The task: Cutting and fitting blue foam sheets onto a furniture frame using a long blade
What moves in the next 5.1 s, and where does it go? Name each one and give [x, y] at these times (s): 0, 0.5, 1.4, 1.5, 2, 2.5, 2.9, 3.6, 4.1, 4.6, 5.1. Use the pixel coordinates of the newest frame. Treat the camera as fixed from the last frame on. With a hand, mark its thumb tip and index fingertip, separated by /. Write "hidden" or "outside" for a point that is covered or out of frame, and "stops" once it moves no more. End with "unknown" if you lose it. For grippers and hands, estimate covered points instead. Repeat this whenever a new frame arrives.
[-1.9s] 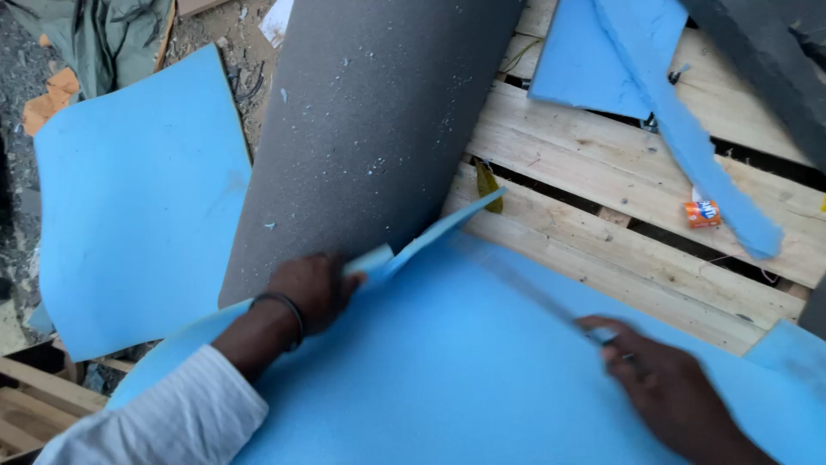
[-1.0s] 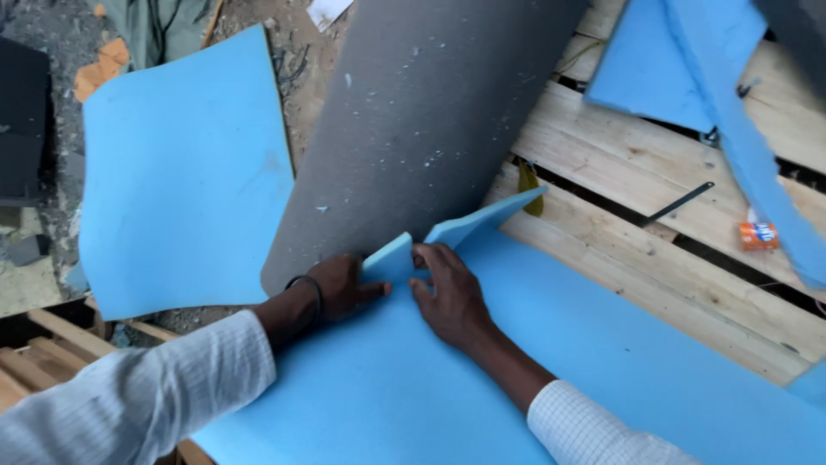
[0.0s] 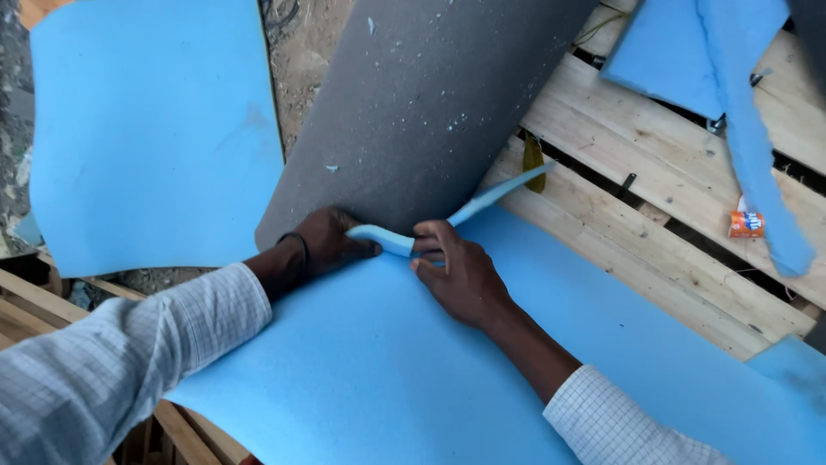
long hacksaw blade: [627, 185] [627, 185] [627, 185] [627, 185] [627, 185] [627, 185] [635, 179] [652, 166] [554, 217] [533, 206] [515, 203]
large blue foam sheet: [458, 362] [453, 374] [521, 348] [521, 348] [521, 348] [521, 348] [521, 348] [500, 317] [498, 341] [524, 343] [524, 340]
left hand: [371, 249]/[370, 244] [360, 254]/[333, 253] outside/[483, 430] outside/[482, 438] [533, 426]/[505, 339] [548, 260]/[515, 239] [538, 240]/[512, 228] [515, 182]/[512, 174] [511, 158]/[508, 155] [515, 168]/[515, 160] [520, 156]/[515, 162]
right hand: [416, 264]/[418, 230] [395, 274]/[385, 233] unknown

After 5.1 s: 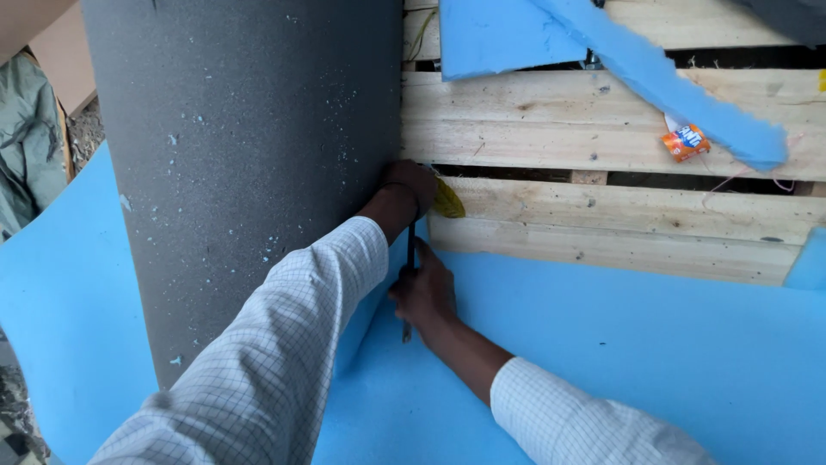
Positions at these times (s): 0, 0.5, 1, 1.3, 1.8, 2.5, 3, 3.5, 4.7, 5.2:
long hacksaw blade: [410, 265] [389, 316] [383, 323] [375, 341] [342, 431] [415, 404] [559, 146] stops
large blue foam sheet: [542, 355] [546, 363] [535, 367] [538, 372] [536, 392] [528, 431] [486, 449] [479, 430] [487, 409] [488, 393]
wide tapered blue foam offcut: hidden hidden [425, 195] [437, 195] [437, 218] [379, 150] hidden hidden [444, 6] [444, 6]
left hand: [430, 180]/[430, 186] [433, 192]/[432, 180] [404, 228]/[412, 220] [404, 232]/[414, 212] [403, 231]/[417, 220] [319, 174]/[286, 125] [437, 404]/[382, 334] [438, 409]/[375, 348] [448, 405]/[372, 405] [443, 389]/[376, 365]
right hand: [396, 285]/[412, 246] [385, 310]/[387, 277] [389, 317]/[383, 286] [371, 327]/[383, 293] [320, 430]/[352, 368] [395, 420]/[408, 350] [424, 316]/[374, 300] [393, 303]/[386, 316] [392, 326]/[376, 325] [401, 301]/[382, 282]

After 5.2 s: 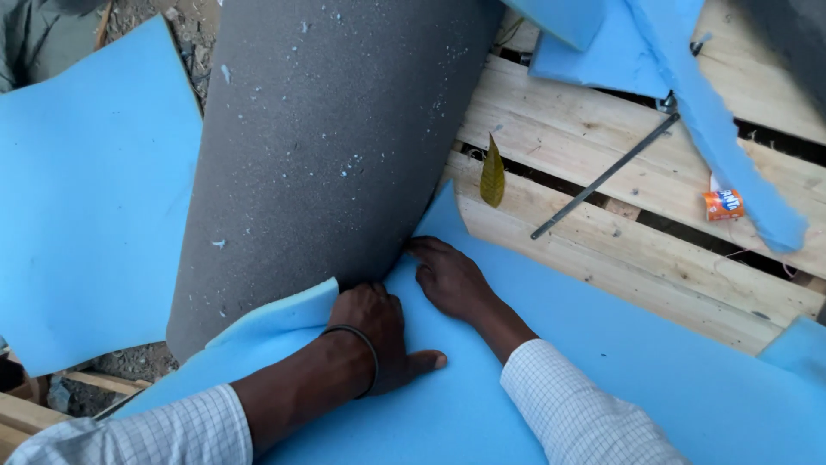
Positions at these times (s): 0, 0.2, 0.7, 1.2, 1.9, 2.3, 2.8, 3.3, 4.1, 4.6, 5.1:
large blue foam sheet: [484, 375] [480, 368] [465, 349] [462, 347] [453, 340] [448, 336] [482, 342] [460, 337] stops
left hand: [445, 358]/[382, 320] [441, 351]/[388, 328] [401, 248]/[416, 224] [396, 243]/[416, 224] [394, 240]/[415, 221] [393, 234]/[409, 216] [393, 232]/[413, 212] [397, 259]/[410, 234] [630, 343]/[570, 291] [603, 345]/[590, 286] [607, 351]/[592, 288]
right hand: [418, 269]/[403, 246] [416, 274]/[408, 262] [419, 246]/[415, 228] [415, 251]/[415, 234] [420, 235]/[425, 222] [425, 231]/[433, 220] [476, 248]/[486, 258] [609, 306]/[616, 298] [694, 351]/[722, 347] [564, 178]/[583, 198] [576, 190]/[582, 203]

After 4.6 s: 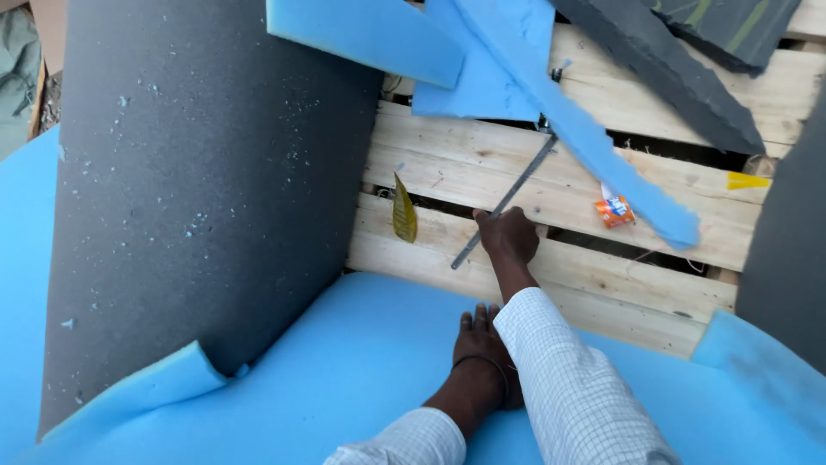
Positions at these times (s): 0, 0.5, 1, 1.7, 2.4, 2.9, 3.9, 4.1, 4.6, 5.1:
long hacksaw blade: [503, 203] [505, 199] [571, 264] outside [794, 398] [782, 395] [804, 411] outside outside outside
left hand: [528, 374]/[513, 313] [533, 380]/[515, 315] [566, 381]/[513, 322] [678, 404]/[587, 336] [701, 383]/[665, 352] [713, 400]/[721, 334] [726, 402]/[745, 342] [724, 401]/[744, 345] outside/[772, 435] outside
right hand: [477, 209]/[500, 225] [490, 219]/[499, 231] [569, 291]/[566, 237] [823, 331]/outside outside/[808, 404] outside/[778, 409] outside/[810, 453] outside unknown

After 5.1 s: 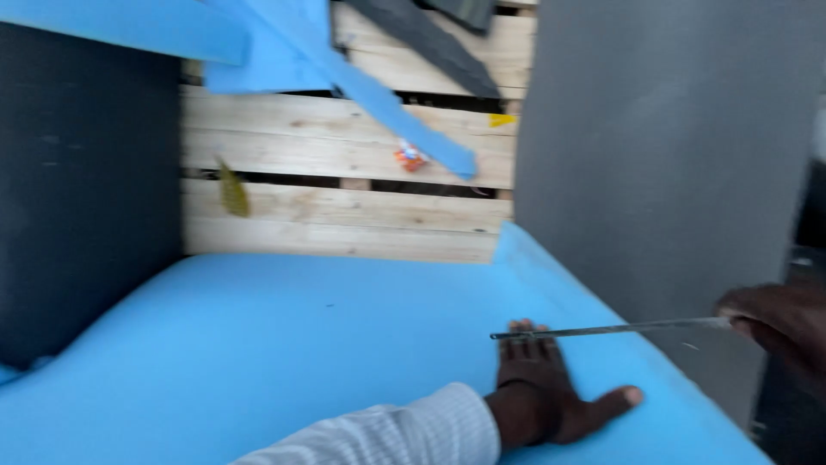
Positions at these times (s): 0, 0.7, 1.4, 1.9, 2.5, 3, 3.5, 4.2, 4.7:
long hacksaw blade: [613, 328] [640, 314] [645, 287] [637, 279] [625, 268] [581, 262] [510, 246] [406, 200] [404, 201]
large blue foam sheet: [348, 355] [348, 355] [348, 355] [348, 355] [348, 355] [348, 355] [348, 355] [348, 355] [363, 376]
short narrow blue foam strip: hidden hidden hidden hidden [552, 275] [529, 201] [403, 161] [409, 148] [409, 148]
left hand: [638, 401]/[545, 329] [638, 444]/[561, 360] [638, 451]/[573, 380] [638, 451]/[574, 386] [610, 398]/[570, 382] [558, 258]/[508, 225] [406, 155]/[402, 172] [410, 237]/[397, 238] [514, 317]/[539, 300]
right hand: [725, 319]/[732, 345] [739, 290]/[720, 279] [738, 235]/[705, 219] unknown

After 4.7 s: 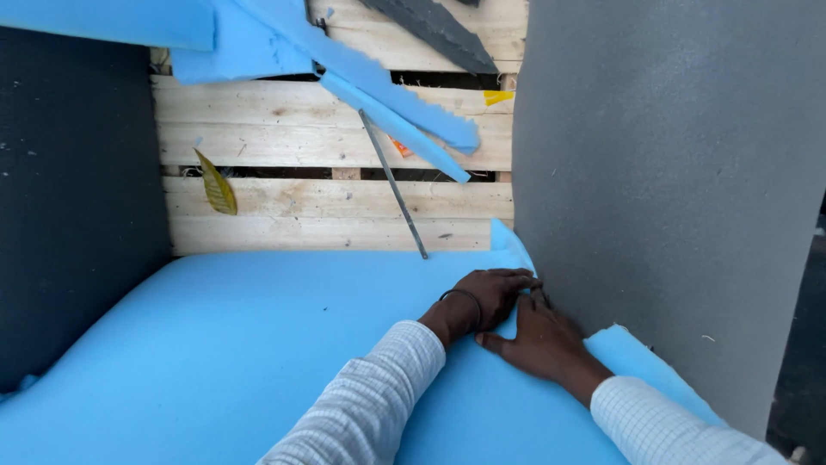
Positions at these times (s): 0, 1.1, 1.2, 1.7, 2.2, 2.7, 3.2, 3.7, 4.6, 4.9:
large blue foam sheet: [361, 362] [347, 371] [347, 370] [343, 363] [342, 364] [342, 365] [350, 364] [360, 345] [363, 330] [359, 327]
left hand: [512, 297]/[538, 279] [531, 342]/[553, 321] [531, 343]/[553, 329] [548, 337]/[559, 322] [552, 352]/[551, 337] [549, 348]/[557, 316] [536, 314]/[546, 311] [509, 260]/[514, 250] [513, 249]/[501, 253] [510, 244]/[501, 252]
right hand: [476, 332]/[515, 297] [527, 377]/[554, 363] [527, 377]/[554, 361] [509, 362]/[554, 354] [580, 360]/[587, 370] [583, 349]/[565, 338] [571, 363]/[566, 370] [474, 295]/[506, 274] [472, 279]/[500, 270] [467, 274]/[507, 260]

